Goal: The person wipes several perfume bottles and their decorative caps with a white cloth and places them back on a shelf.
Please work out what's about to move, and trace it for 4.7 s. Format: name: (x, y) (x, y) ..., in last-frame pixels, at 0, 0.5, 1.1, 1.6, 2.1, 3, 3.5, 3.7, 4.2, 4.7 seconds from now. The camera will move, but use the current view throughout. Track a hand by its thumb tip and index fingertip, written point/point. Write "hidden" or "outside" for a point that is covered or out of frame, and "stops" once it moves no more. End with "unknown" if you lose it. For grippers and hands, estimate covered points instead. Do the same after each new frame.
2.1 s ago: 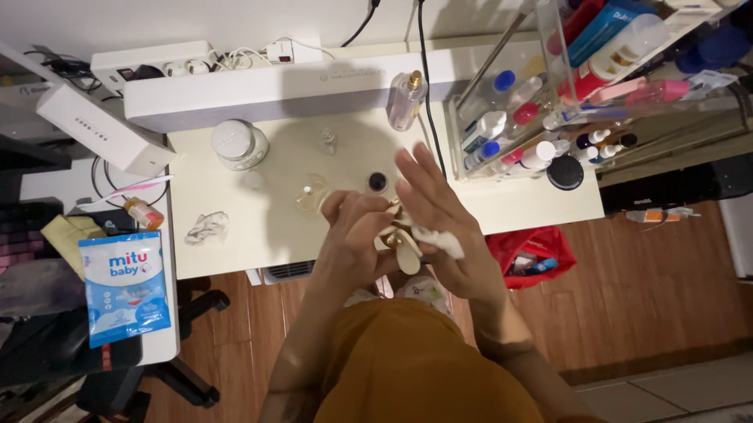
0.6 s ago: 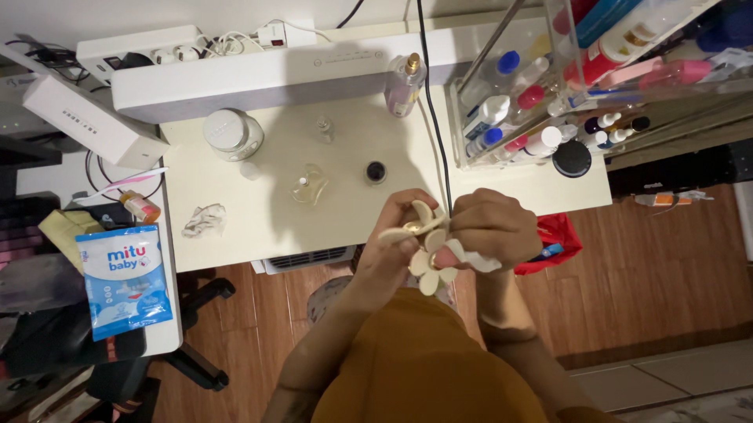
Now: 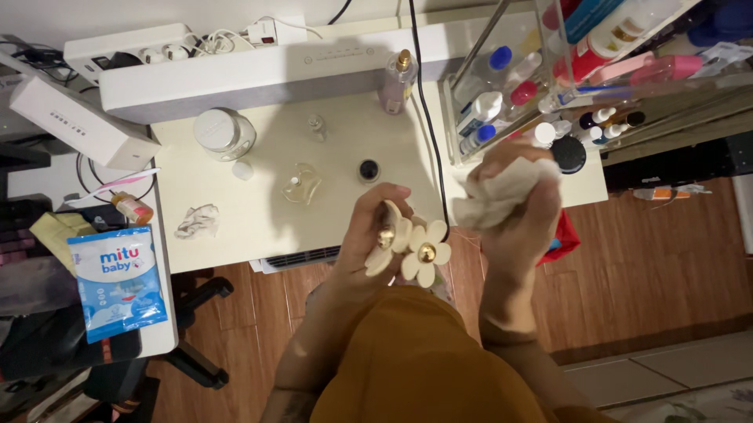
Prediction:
cream daisy flower perfume cap: (408, 244) (404, 234) (412, 241) (413, 237) (400, 216) (407, 187) (435, 196) (442, 202) (446, 208) (431, 219)
white wiping cloth: (500, 194) (443, 266) (499, 210) (458, 271) (449, 226) (434, 220) hidden hidden hidden hidden
left hand: (408, 257)/(400, 196) (410, 237)/(392, 183) (406, 252)/(391, 189) (422, 254)/(391, 188) (415, 230)/(383, 171) (389, 202)/(385, 166) (456, 238)/(456, 214) (440, 229)/(476, 228) (451, 243)/(458, 233) (428, 253)/(412, 249)
right hand: (531, 189)/(494, 193) (423, 250)/(441, 238) (480, 210)/(496, 192) (455, 257)/(460, 246) (472, 242)/(469, 240) (455, 205)/(452, 199) (424, 206)/(425, 178) (433, 212)/(436, 175) (459, 193)/(430, 183) (433, 218)/(427, 189)

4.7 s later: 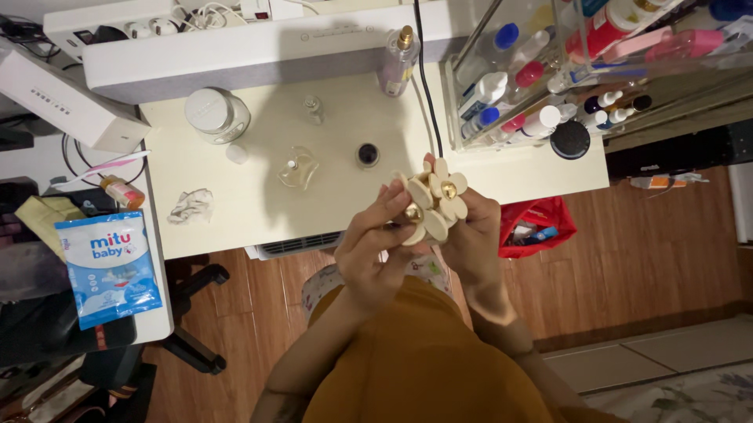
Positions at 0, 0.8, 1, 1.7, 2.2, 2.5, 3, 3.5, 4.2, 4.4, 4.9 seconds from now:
cream daisy flower perfume cap: (428, 202) (402, 195) (404, 193) (424, 175) (417, 164) (418, 163) (393, 169) (395, 187) (434, 202) (433, 200) (420, 208)
white wiping cloth: hidden (440, 210) (431, 216) (436, 204) (422, 204) (423, 197) (411, 197) (451, 187) (432, 242) (427, 238) (422, 239)
left hand: (425, 238)/(408, 233) (405, 211)/(390, 171) (408, 213)/(393, 166) (433, 213)/(416, 177) (417, 204)/(405, 167) (422, 208)/(408, 172) (392, 192)/(346, 155) (381, 191)/(342, 140) (398, 229)/(434, 155) (396, 221)/(439, 157) (391, 227)/(430, 154)
right hand: (430, 201)/(425, 172) (412, 218)/(408, 206) (449, 212)/(445, 206) (447, 187)/(435, 150) (417, 182)/(416, 152) (418, 175)/(420, 156) (414, 197)/(425, 159) (452, 159)/(445, 155) (429, 192)/(415, 163) (419, 202)/(417, 170) (425, 222)/(421, 179)

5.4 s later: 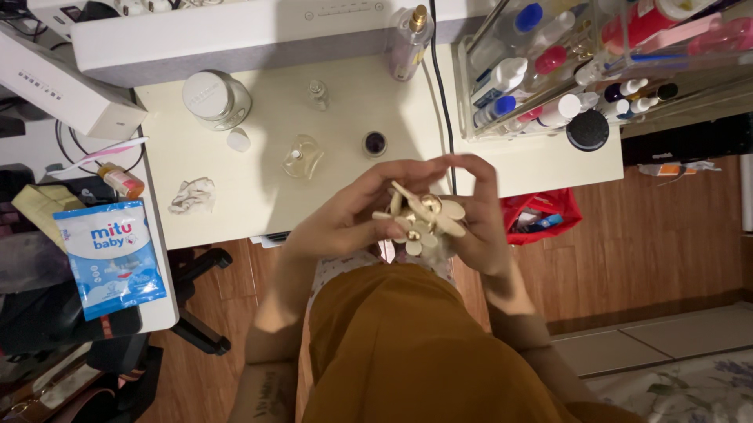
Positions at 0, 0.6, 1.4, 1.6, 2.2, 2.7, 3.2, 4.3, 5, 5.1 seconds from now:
cream daisy flower perfume cap: (421, 216) (439, 199) (434, 176) (440, 173) (451, 184) (436, 193) (425, 186) (371, 173) (383, 192) (390, 191)
white wiping cloth: (434, 248) (457, 213) (443, 221) (446, 222) (439, 221) (433, 221) (442, 221) (463, 205) (413, 171) (414, 166)
left hand: (405, 227)/(425, 168) (420, 214)/(417, 179) (433, 210)/(415, 151) (441, 216)/(415, 146) (415, 202)/(434, 159) (429, 230)/(417, 158) (422, 221)/(417, 151) (341, 171)/(391, 140) (368, 198)/(382, 161) (372, 193)/(385, 155)
right hand: (446, 223)/(423, 211) (460, 186)/(445, 158) (445, 188)/(443, 150) (439, 181)/(435, 154) (436, 180)/(445, 162) (439, 208)/(426, 179) (441, 199)/(454, 146) (472, 175)/(466, 182) (414, 180)/(402, 163) (413, 177)/(396, 165)

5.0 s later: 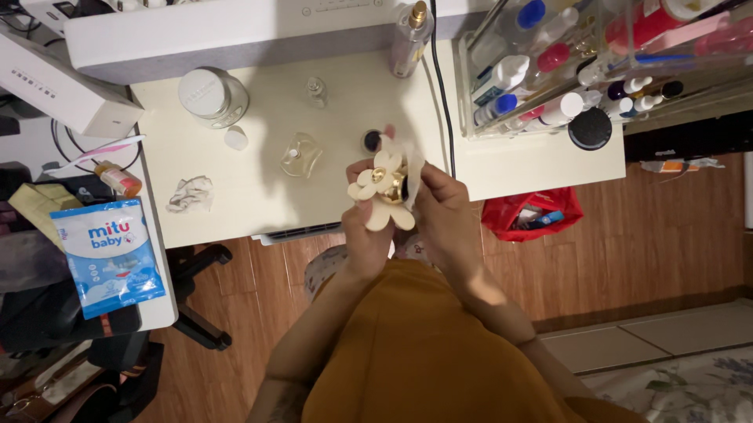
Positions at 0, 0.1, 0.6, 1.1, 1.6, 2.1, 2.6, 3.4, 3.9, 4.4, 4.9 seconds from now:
cream daisy flower perfume cap: (382, 189) (390, 189) (404, 198) (387, 201) (379, 213) (428, 247) (489, 321) (460, 336) (327, 316) (206, 304) (225, 259)
white wiping cloth: (413, 168) (414, 163) (428, 176) (406, 175) (399, 188) (439, 211) (467, 273) (480, 261) (325, 256) (281, 282) (279, 223)
left hand: (366, 196)/(381, 158) (371, 191)/(384, 152) (380, 180)/(408, 145) (366, 183)/(385, 175) (362, 196)/(387, 174) (412, 237)/(410, 214) (461, 290)/(457, 294) (440, 331)/(433, 326) (336, 313)/(320, 309) (207, 297)/(191, 299) (215, 274)/(211, 255)
right hand: (414, 178)/(401, 160) (412, 174)/(396, 162) (428, 167)/(426, 178) (409, 159)/(402, 177) (400, 192)/(390, 187) (449, 202)/(447, 210) (482, 280)/(471, 275) (506, 254)/(477, 235) (329, 265)/(325, 250) (285, 251)/(268, 250) (274, 228)/(267, 226)

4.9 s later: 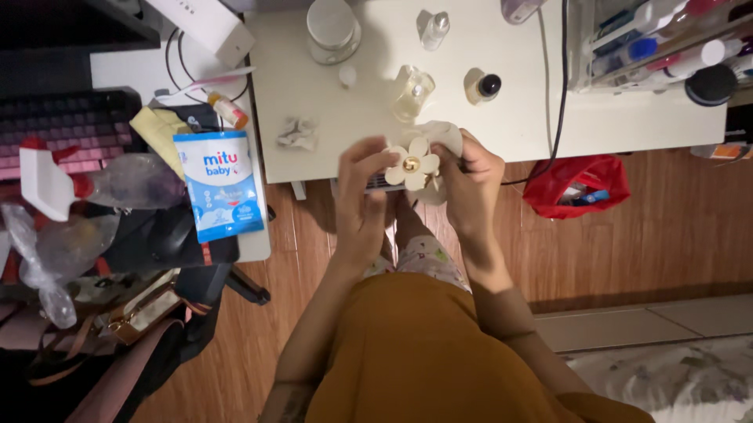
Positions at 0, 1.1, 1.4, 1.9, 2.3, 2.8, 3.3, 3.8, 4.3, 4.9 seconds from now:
cream daisy flower perfume cap: (413, 166) (483, 142) (484, 122) (434, 53) (375, 90) (393, 77) stops
white wiping cloth: (440, 143) (485, 135) (499, 143) (510, 102) (399, 86) (434, 61) (507, 16) (519, 20) (547, 41) (544, 3)
squat clear glass perfume bottle: (412, 93) (412, 93) (412, 93) (412, 93) (419, 91) (430, 89) (465, 73) (464, 72) (485, 61) (491, 77)
left hand: (388, 184)/(391, 162) (465, 142)/(427, 99) (457, 130)/(423, 96) (415, 74)/(356, 48) (371, 105)/(339, 93) (419, 120)/(402, 83) (469, 98)/(447, 51) (481, 90)/(453, 40) (502, 88)/(480, 25) (511, 84)/(503, 31)
right hand: (433, 148)/(426, 146) (475, 134)/(474, 142) (519, 106)/(503, 122) (532, 86)/(507, 95) (394, 122)/(399, 69) (422, 103)/(435, 57) (475, 78)/(484, 49) (501, 63)/(501, 59) (524, 72)/(537, 31) (569, 48)/outside

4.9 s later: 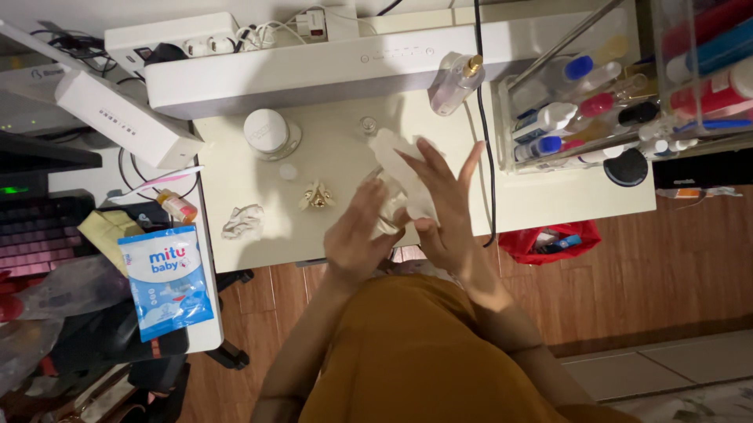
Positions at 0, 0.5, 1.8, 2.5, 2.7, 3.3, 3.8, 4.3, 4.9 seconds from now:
white wiping cloth: (404, 170) (416, 168) (421, 183) (426, 185) (443, 174) (427, 150) (452, 175) (461, 210) (466, 171)
squat clear glass perfume bottle: (389, 206) (393, 208) (428, 224) (430, 229) (424, 215) (416, 212) (426, 239) (441, 236) (438, 215)
left hand: (405, 215)/(380, 186) (405, 229)/(374, 187) (405, 235)/(390, 193) (401, 231)/(397, 201) (410, 237)/(366, 198) (412, 241)/(354, 226) (426, 255)/(374, 200) (417, 237)/(413, 202) (426, 246)/(406, 235)
right hand: (421, 216)/(405, 155) (443, 228)/(416, 176) (489, 207)/(422, 159) (491, 231)/(421, 181) (477, 203)/(444, 176) (470, 204)/(431, 173) (520, 189)/(484, 166) (480, 218)/(460, 203) (458, 174)/(477, 191)

